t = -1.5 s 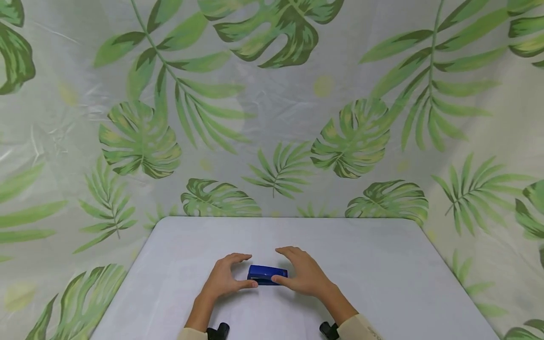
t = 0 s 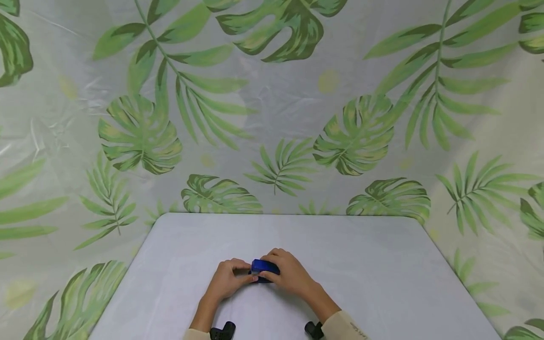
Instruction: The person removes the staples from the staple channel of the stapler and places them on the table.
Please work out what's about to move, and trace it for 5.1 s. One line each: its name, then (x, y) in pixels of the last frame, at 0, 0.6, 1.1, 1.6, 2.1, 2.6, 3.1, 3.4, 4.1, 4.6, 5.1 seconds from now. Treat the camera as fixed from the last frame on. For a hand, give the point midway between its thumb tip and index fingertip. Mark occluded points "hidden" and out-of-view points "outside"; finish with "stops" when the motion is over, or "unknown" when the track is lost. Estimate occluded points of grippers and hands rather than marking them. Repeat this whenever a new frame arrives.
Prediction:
blue stapler: (267, 271) (273, 274) (277, 274) stops
right hand: (264, 266) (280, 258) (293, 256) (303, 259) (313, 265) (316, 268) (308, 261) (293, 265) (280, 273) (276, 272) (274, 268)

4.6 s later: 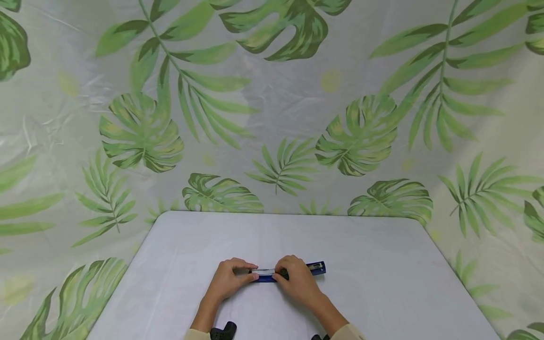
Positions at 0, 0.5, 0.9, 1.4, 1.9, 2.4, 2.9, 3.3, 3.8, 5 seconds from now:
silver strip of staples: (270, 271) (270, 270) (271, 270) (271, 269) (280, 265) (290, 260) (305, 256) (318, 254) (330, 255) (340, 265)
right hand: (277, 273) (274, 268) (274, 270) (277, 268) (286, 265) (294, 261) (309, 256) (323, 254) (335, 254) (343, 264)

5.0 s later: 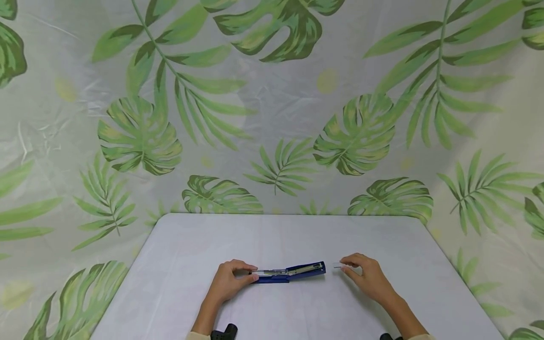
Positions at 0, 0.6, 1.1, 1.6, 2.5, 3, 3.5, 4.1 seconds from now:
right hand: (343, 264) (343, 269) (343, 272) (344, 274) (342, 268) (333, 256) (311, 254) (290, 260)

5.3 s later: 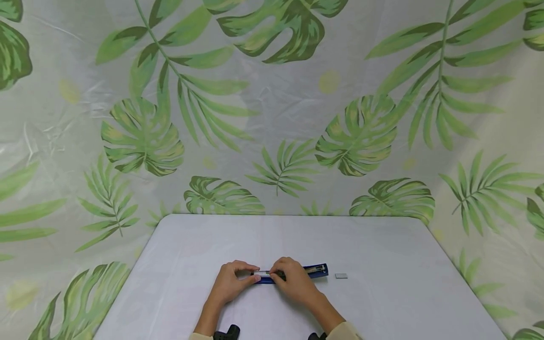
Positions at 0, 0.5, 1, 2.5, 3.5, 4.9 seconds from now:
silver strip of staples: (261, 273) (261, 273) (261, 272) (260, 272) (265, 269) (290, 259)
right hand: (273, 273) (272, 274) (268, 272) (264, 271) (270, 267) (295, 258)

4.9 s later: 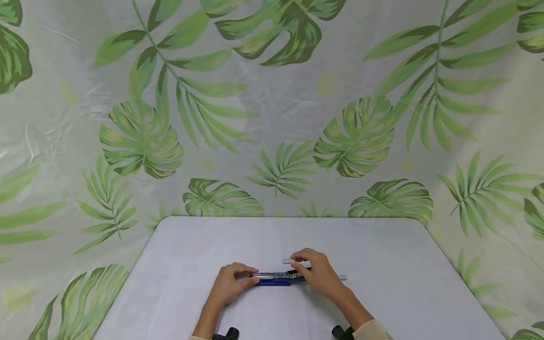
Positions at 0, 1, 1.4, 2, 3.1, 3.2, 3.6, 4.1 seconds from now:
silver strip of staples: (289, 261) (326, 253) (341, 253) (355, 261) (356, 276) stops
right hand: (294, 259) (331, 253) (345, 253) (359, 260) (360, 273) stops

